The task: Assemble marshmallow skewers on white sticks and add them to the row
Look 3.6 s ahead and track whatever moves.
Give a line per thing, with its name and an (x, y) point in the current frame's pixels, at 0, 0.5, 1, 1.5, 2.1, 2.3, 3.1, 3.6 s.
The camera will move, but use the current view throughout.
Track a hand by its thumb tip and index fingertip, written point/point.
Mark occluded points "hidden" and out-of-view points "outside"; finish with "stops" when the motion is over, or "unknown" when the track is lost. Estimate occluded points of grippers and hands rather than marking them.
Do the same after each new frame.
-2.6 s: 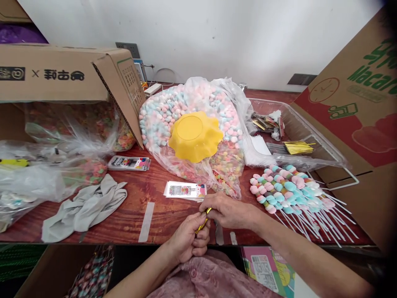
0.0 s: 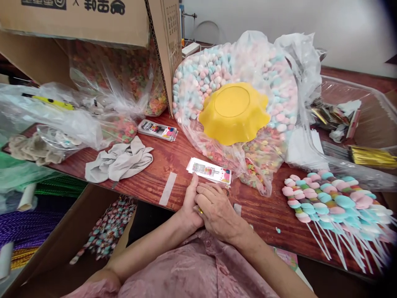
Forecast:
bunch of gold twist ties: (201, 211) (207, 207) (260, 200) (278, 204) stops
left hand: (199, 172)/(211, 184) (199, 177)/(215, 180) (238, 187)/(248, 195) (217, 197)/(219, 193) (173, 192)/(174, 190) (198, 193)/(200, 192) (250, 147)/(245, 150) (244, 162)/(248, 159)
right hand: (198, 205)/(194, 210) (202, 202)/(199, 203) (256, 192)/(248, 193) (308, 210)/(309, 202) (238, 208)/(241, 197) (238, 195)/(241, 190) (250, 193)/(249, 190) (259, 191)/(259, 185)

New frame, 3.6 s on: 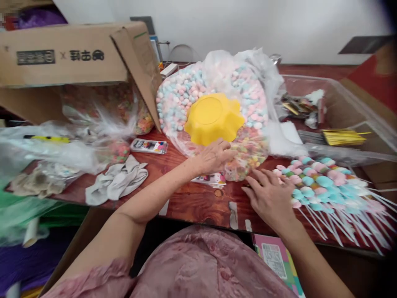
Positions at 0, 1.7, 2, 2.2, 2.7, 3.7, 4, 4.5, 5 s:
marshmallow skewer with pink base: hidden (357, 183) (287, 184) (245, 185) (239, 185) (224, 202) (229, 202) (234, 199) (237, 203)
clear printed candy sleeve: (210, 179) (207, 176) (206, 176) (204, 177) (205, 177) (199, 193) (203, 196) (207, 198) (207, 198)
left hand: (228, 162)/(232, 158) (202, 176)/(202, 180) (196, 178)/(197, 183) (195, 177)/(193, 181) (193, 181)/(193, 185) (193, 187)/(194, 193) (198, 193)/(200, 198) (199, 200)/(198, 203) (204, 203)/(202, 205)
right hand: (247, 186)/(247, 180) (371, 195)/(365, 200) unknown

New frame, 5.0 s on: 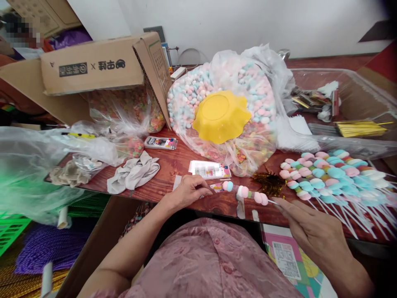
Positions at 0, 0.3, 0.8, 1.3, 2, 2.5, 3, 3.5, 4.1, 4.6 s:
marshmallow skewer with pink base: (243, 192) (241, 199) (239, 206) (252, 193) (246, 197) (242, 203) (235, 204) (233, 205) (230, 210) (226, 204)
clear printed candy sleeve: (215, 188) (217, 193) (218, 201) (215, 194) (215, 191) (217, 197) (219, 200) (223, 206) (229, 210) (225, 205)
left hand: (211, 191)/(210, 193) (213, 194)/(211, 197) (215, 201)/(211, 203) (212, 196)/(203, 197) (214, 195)/(206, 199) (214, 198)/(210, 200) (218, 204)/(217, 200) (233, 224)/(231, 211) (248, 227)/(239, 216) (236, 189)/(229, 205)
right hand: (287, 211)/(272, 200) (291, 214)/(270, 205) (285, 209)/(267, 206) (295, 208)/(277, 198) (287, 213)/(273, 203) (295, 212)/(272, 207) (283, 214)/(265, 207) (281, 204)/(260, 201) (244, 209)/(239, 212) (238, 186)/(233, 192)

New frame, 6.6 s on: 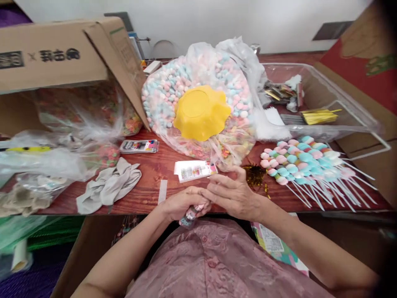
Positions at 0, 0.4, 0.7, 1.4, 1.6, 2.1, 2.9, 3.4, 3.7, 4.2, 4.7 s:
marshmallow skewer with pink base: (194, 212) (196, 220) (199, 225) (199, 209) (199, 211) (210, 203) (207, 192) (209, 194) (208, 199) (208, 198) (209, 195)
clear printed candy sleeve: (192, 214) (196, 220) (199, 225) (198, 212) (198, 213) (210, 203) hidden hidden (208, 199) (208, 198) (206, 208)
left hand: (211, 203)/(201, 209) (204, 201)/(203, 209) (210, 215)/(201, 226) (212, 195)/(211, 201) (211, 196)/(211, 202) (216, 190)/(219, 198) (210, 189)/(213, 199) (212, 191)/(214, 203) (215, 192)/(216, 198) (214, 190)/(216, 195) (213, 188)/(213, 198)
right hand: (216, 198)/(203, 200) (213, 197)/(211, 201) (217, 210)/(210, 215) (246, 193)/(245, 195) (246, 193)/(244, 198) (221, 196)/(213, 191) (217, 190)/(208, 187) (220, 193)/(211, 189) (219, 195)/(216, 187) (218, 194)/(214, 188) (219, 190)/(210, 181)

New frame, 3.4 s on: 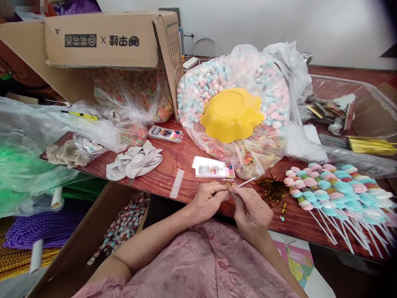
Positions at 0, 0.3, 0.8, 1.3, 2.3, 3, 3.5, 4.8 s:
marshmallow skewer with pink base: (225, 194) (223, 197) (223, 197) (224, 194) (213, 223) (223, 203) (237, 220) hidden
clear printed candy sleeve: hidden (223, 197) (223, 197) (220, 205) (211, 224) (223, 203) (238, 224) hidden
single gold twist tie: (230, 185) (229, 188) (229, 186) (230, 181) (231, 222) (230, 200) (229, 186) hidden
left hand: (228, 192)/(227, 203) (233, 193)/(231, 199) (231, 190)/(231, 196) (230, 189)/(227, 199) (234, 228)/(228, 229) (228, 217)/(224, 213) (228, 188)/(230, 171) (219, 178)/(220, 177)
right hand: (235, 195)/(229, 188) (234, 197)/(235, 188) (233, 196)/(233, 189) (235, 192)/(229, 181) (243, 228)/(228, 227) (237, 211)/(234, 220) (230, 190)/(234, 199) (260, 206)/(254, 202)

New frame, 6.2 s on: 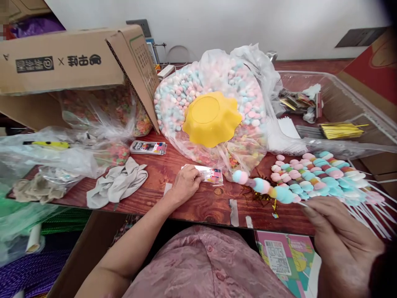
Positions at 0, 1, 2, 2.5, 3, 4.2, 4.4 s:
marshmallow skewer with blue base: (263, 186) (236, 187) (237, 187) (237, 186) (234, 187) (220, 198) (214, 204)
clear printed candy sleeve: (207, 175) (207, 175) (207, 175) (206, 175) (207, 176) (210, 196) (204, 197)
left hand: (200, 176)/(200, 181) (201, 179)/(200, 182) (201, 179)/(196, 182) (203, 179)/(196, 182) (204, 181)/(198, 185) (211, 200)/(210, 199) (214, 205)/(207, 204)
right hand: (296, 208)/(295, 206) (271, 207)/(267, 204) (271, 210)/(269, 209) (269, 210)/(266, 209) (271, 206)/(264, 203) (266, 208)/(253, 206) (266, 230)/(246, 224)

